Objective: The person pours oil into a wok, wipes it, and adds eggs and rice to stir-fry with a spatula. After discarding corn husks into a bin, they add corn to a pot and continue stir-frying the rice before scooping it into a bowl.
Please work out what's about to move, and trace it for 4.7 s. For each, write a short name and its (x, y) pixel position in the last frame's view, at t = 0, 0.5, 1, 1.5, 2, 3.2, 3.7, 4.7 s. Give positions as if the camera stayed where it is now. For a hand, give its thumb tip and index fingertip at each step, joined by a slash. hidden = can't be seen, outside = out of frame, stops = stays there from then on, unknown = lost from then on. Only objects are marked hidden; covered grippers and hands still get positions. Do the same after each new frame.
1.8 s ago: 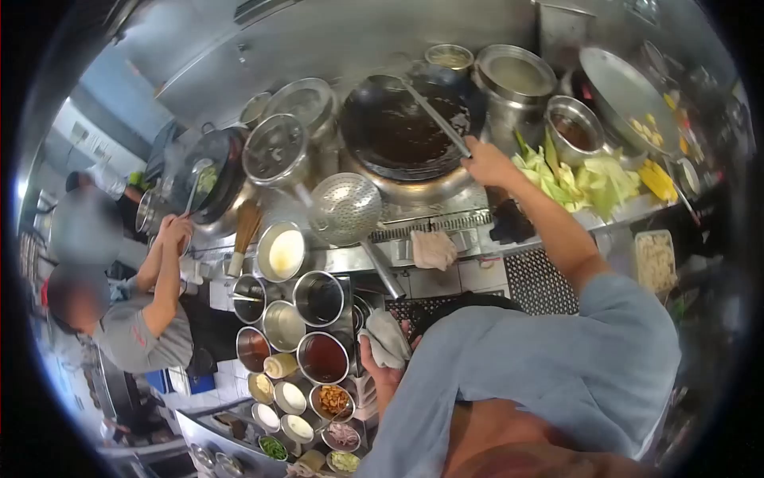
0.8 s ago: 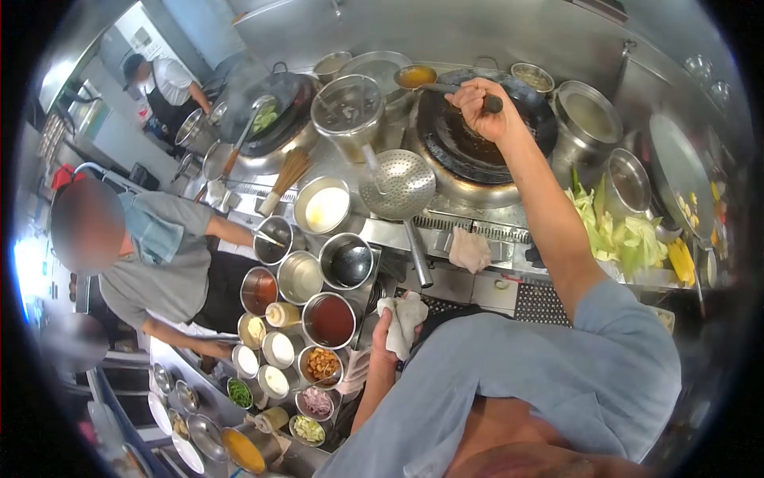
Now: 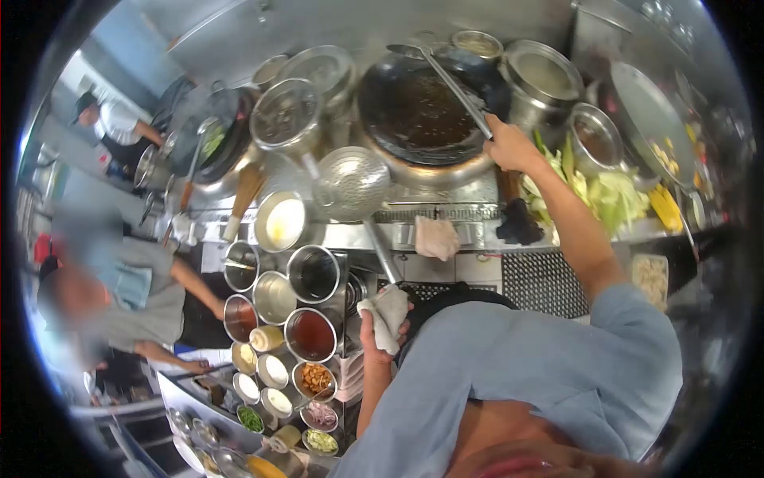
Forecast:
long metal ladle: (448, 81) (458, 113) (370, 122) (375, 121) (504, 71) (413, 18) (343, 20) (282, 35)
white cloth: (387, 315) (395, 315) (394, 357) (400, 328) (437, 186) (421, 166) (362, 175) (314, 169)
black wok: (430, 105) (430, 105) (430, 105) (430, 105) (439, 103) (420, 101) (367, 107) (324, 100)
left hand: (360, 308)/(385, 290) (372, 307)/(395, 289) (376, 354)/(395, 336) (383, 323)/(409, 307) (415, 167)/(439, 173) (417, 154)/(420, 153) (354, 162)/(359, 160) (304, 157)/(311, 156)
right hand: (490, 142)/(489, 125) (499, 120)/(471, 126) (418, 107)/(396, 121) (421, 165)/(414, 143) (537, 156)/(539, 136) (453, 14)/(455, 11) (390, 7)/(390, 4) (317, 24)/(315, 24)

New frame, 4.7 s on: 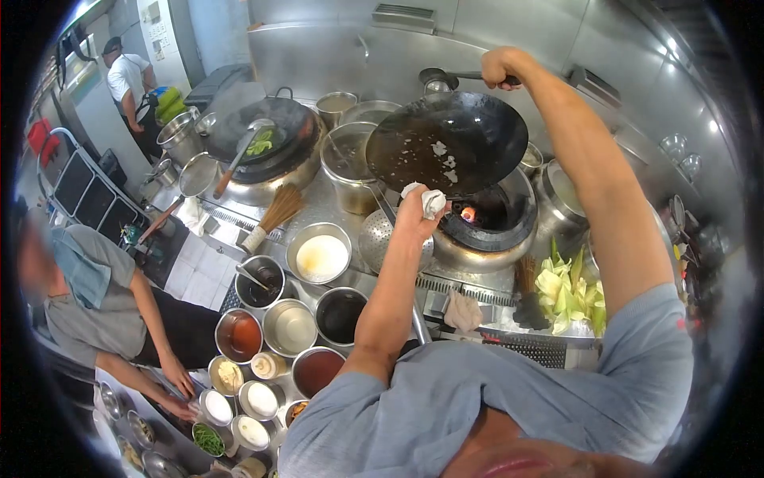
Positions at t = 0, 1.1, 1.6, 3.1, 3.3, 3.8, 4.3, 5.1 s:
long metal ladle: (463, 75) (455, 70) (452, 62) (641, 120) (673, 222) (635, 255) (610, 258) (562, 306)
white cloth: (429, 200) (424, 193) (425, 187) (519, 215) (537, 219) (513, 233) (625, 387) (493, 462)
black wok: (446, 145) (447, 135) (448, 128) (524, 146) (541, 166) (519, 193) stops
left hand: (424, 185)/(430, 187) (416, 174)/(426, 181) (417, 169)/(428, 175) (522, 202)/(519, 201) (540, 206)/(539, 206) (517, 217)/(508, 216) (616, 386)/(650, 348) (504, 458)/(490, 458)
right hand: (495, 86)/(499, 86) (490, 79)/(495, 82) (488, 71)/(493, 76) (648, 172)/(643, 158) (674, 267)/(669, 262) (634, 274)/(634, 277) (618, 287)/(614, 287) (575, 366)/(574, 364)

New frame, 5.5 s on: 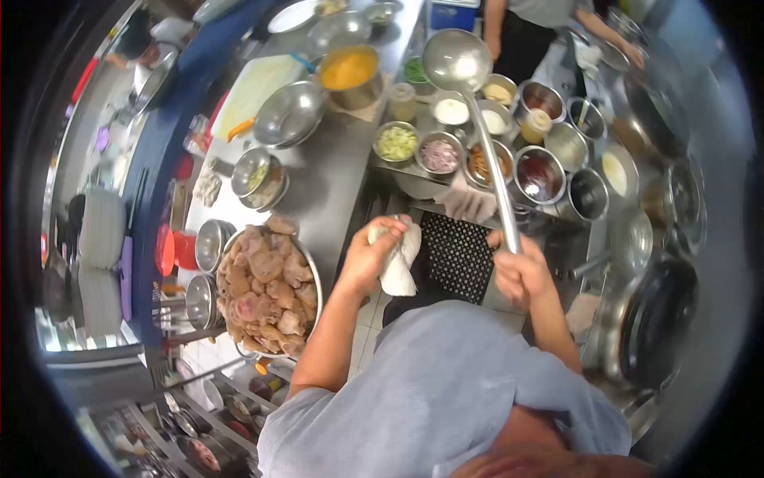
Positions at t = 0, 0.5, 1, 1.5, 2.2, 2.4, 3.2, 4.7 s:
long metal ladle: (481, 131) (366, 67) (392, 21) (396, 22) (357, 70) (362, 72) (715, 329) hidden
white cloth: (399, 255) (238, 211) (280, 192) (333, 170) (262, 175) (271, 156) (606, 259) (449, 145)
steel bowl of chopped green vegetables: (253, 172) (254, 164) (287, 123) (333, 108) stops
steel rice bowl: (267, 189) (267, 189) (267, 189) (278, 170) (237, 162) (262, 124) (591, 206) (421, 148)
left hand: (399, 231)/(404, 229) (235, 182)/(228, 185) (268, 149)/(265, 160) (307, 158)/(305, 164) (235, 169)/(235, 175) (251, 138)/(249, 141) (625, 238)/(623, 226) (429, 118)/(424, 121)
right hand: (504, 255)/(495, 244) (409, 91)/(404, 91) (453, 39)/(438, 44) (460, 36)/(443, 40) (427, 91)/(404, 95) (443, 118)/(410, 114) (692, 370)/(692, 354) (506, 21)/(513, 29)

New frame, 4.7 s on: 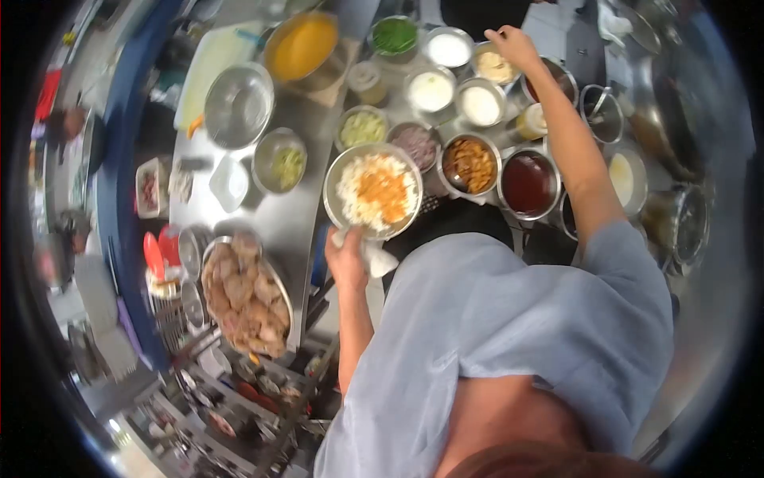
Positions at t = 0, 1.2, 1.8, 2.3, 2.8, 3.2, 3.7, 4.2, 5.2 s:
long metal ladle: hidden hidden hidden hidden hidden hidden (614, 354) (618, 383) (627, 372)
white cloth: (376, 258) (363, 222) (330, 255) (352, 217) (369, 220) (362, 236) (463, 298) (543, 371) (649, 349)
steel rice bowl: (374, 191) (378, 160) (335, 194) (365, 153) (373, 157) (379, 171) (528, 273) (584, 355) (667, 358)
small metal spoon: hidden (471, 82) (421, 112) (434, 67) (437, 90) (459, 152) hidden hidden hidden
left hand: (356, 227)/(353, 223) (353, 189)/(350, 184) (317, 224)/(314, 221) (343, 181)/(342, 176) (352, 188)/(348, 179) (351, 203)/(348, 190) (493, 285)/(497, 262) (568, 361)/(570, 352) (668, 348)/(671, 339)
right hand: (486, 32)/(496, 38) (516, 67)/(503, 68) (442, 92)/(438, 97) (451, 56)/(449, 60) (475, 67)/(468, 69) (484, 160)/(486, 144) (591, 357)/(605, 360) (596, 386)/(595, 382) (596, 389)/(604, 378)

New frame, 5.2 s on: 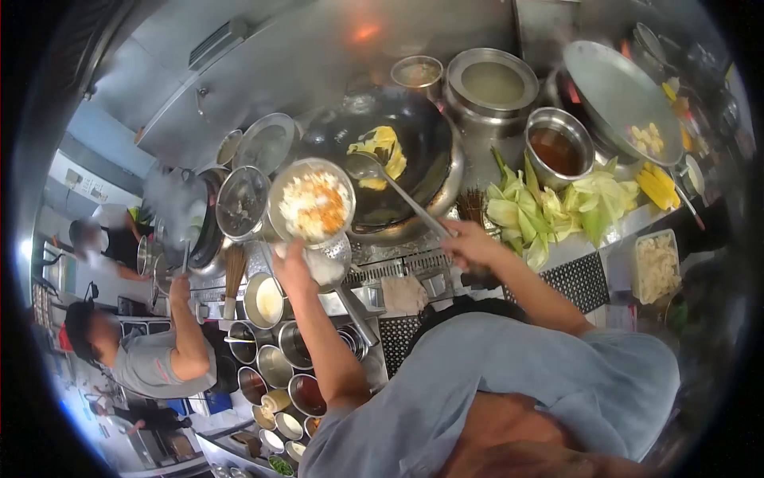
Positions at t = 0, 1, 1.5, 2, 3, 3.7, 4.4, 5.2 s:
long metal ladle: (402, 194) (450, 191) hidden hidden (445, 136) (386, 141) (393, 120) (390, 138)
white cloth: (322, 266) outside outside hidden (406, 251) (376, 250) (386, 243) (382, 250)
black wok: (376, 155) (376, 155) (376, 155) (384, 157) (398, 160) (372, 171) (381, 162) (375, 170)
steel rice bowl: (312, 203) (368, 204) outside outside hidden hidden hidden hidden
left hand: (297, 239)/(292, 235) (352, 226)/(341, 214) outside outside (372, 240)/(396, 230) (370, 233)/(373, 228) (384, 229)/(385, 225) (380, 236)/(380, 229)
right hand: (446, 244)/(438, 216) (496, 251)/(476, 233) (515, 434)/(514, 431) outside (540, 128)/(527, 119) (341, 99)/(348, 105) (362, 74)/(365, 73) (361, 91)/(362, 95)

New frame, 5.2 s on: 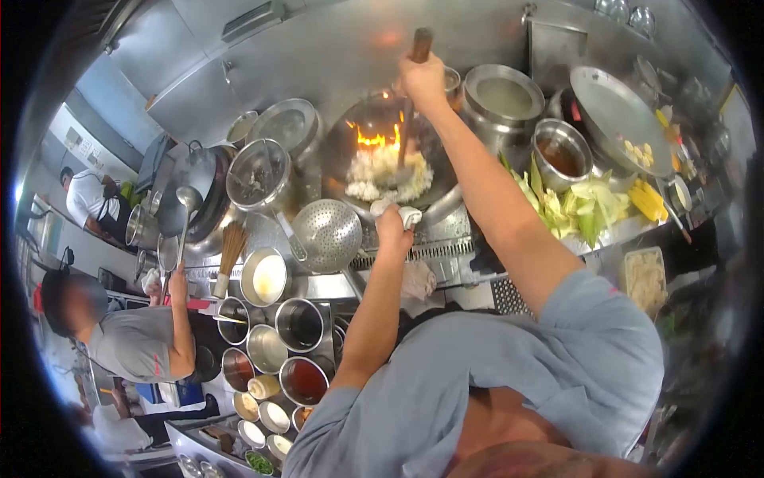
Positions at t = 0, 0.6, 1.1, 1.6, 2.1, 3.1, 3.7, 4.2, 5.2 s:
long metal ladle: (406, 123) (404, 124) (410, 106) (388, 74) (358, 54) (486, 153) (486, 153) hidden hidden
white cloth: (403, 215) (405, 214) (403, 247) (412, 187) (402, 177) (497, 258) (658, 205) stops
black wok: (389, 153) (390, 153) (388, 164) (406, 121) (411, 119) (457, 112) stops
bunch of husked corn cobs: (647, 200) (647, 200) (647, 200) (647, 200) (647, 200) (647, 200) (647, 200) (650, 173) (676, 228)
left hand: (398, 207)/(397, 201) (401, 212)/(400, 205) (395, 227)/(397, 223) (395, 174)/(402, 173) (401, 186)/(396, 175) (503, 264)/(490, 237) (648, 290)/(640, 291) (691, 159)/(684, 163) (712, 213)/(710, 210)
right hand: (401, 57)/(400, 62) (386, 50)/(387, 53) (402, 41)/(402, 39) (417, 55)/(418, 58) (390, 52)/(395, 39) (527, 277)/(519, 264) (672, 247)/(669, 247) (692, 153)/(690, 151) (714, 202)/(707, 210)

